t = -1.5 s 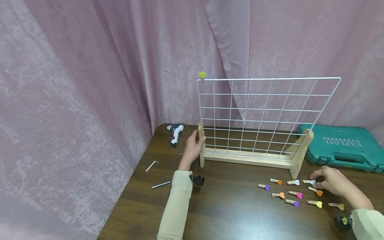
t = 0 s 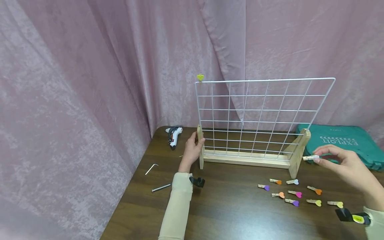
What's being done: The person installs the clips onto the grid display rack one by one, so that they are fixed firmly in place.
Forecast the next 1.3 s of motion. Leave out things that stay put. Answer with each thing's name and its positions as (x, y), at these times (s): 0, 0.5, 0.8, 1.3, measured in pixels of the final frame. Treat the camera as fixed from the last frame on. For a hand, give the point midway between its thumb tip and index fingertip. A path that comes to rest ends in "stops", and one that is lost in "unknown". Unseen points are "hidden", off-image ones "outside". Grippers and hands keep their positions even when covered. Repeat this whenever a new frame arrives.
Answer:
white heart clip: (311, 158) (299, 144) (287, 135) (270, 120)
right hand: (310, 158) (301, 145) (289, 135) (270, 118)

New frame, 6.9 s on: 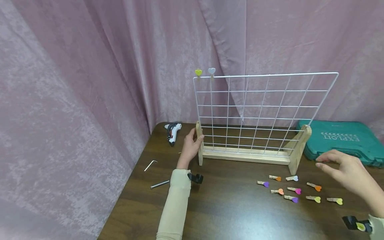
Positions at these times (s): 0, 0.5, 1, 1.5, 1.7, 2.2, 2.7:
orange heart clip: (314, 187) (314, 187) (314, 185) (311, 183) (310, 178) (297, 156) (274, 133)
right hand: (312, 163) (315, 186) (315, 188) (312, 185) (308, 177) (297, 156) (275, 134)

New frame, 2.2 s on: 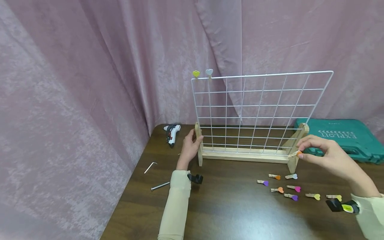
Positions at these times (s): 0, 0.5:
orange heart clip: (295, 154) (273, 132)
right hand: (296, 154) (273, 132)

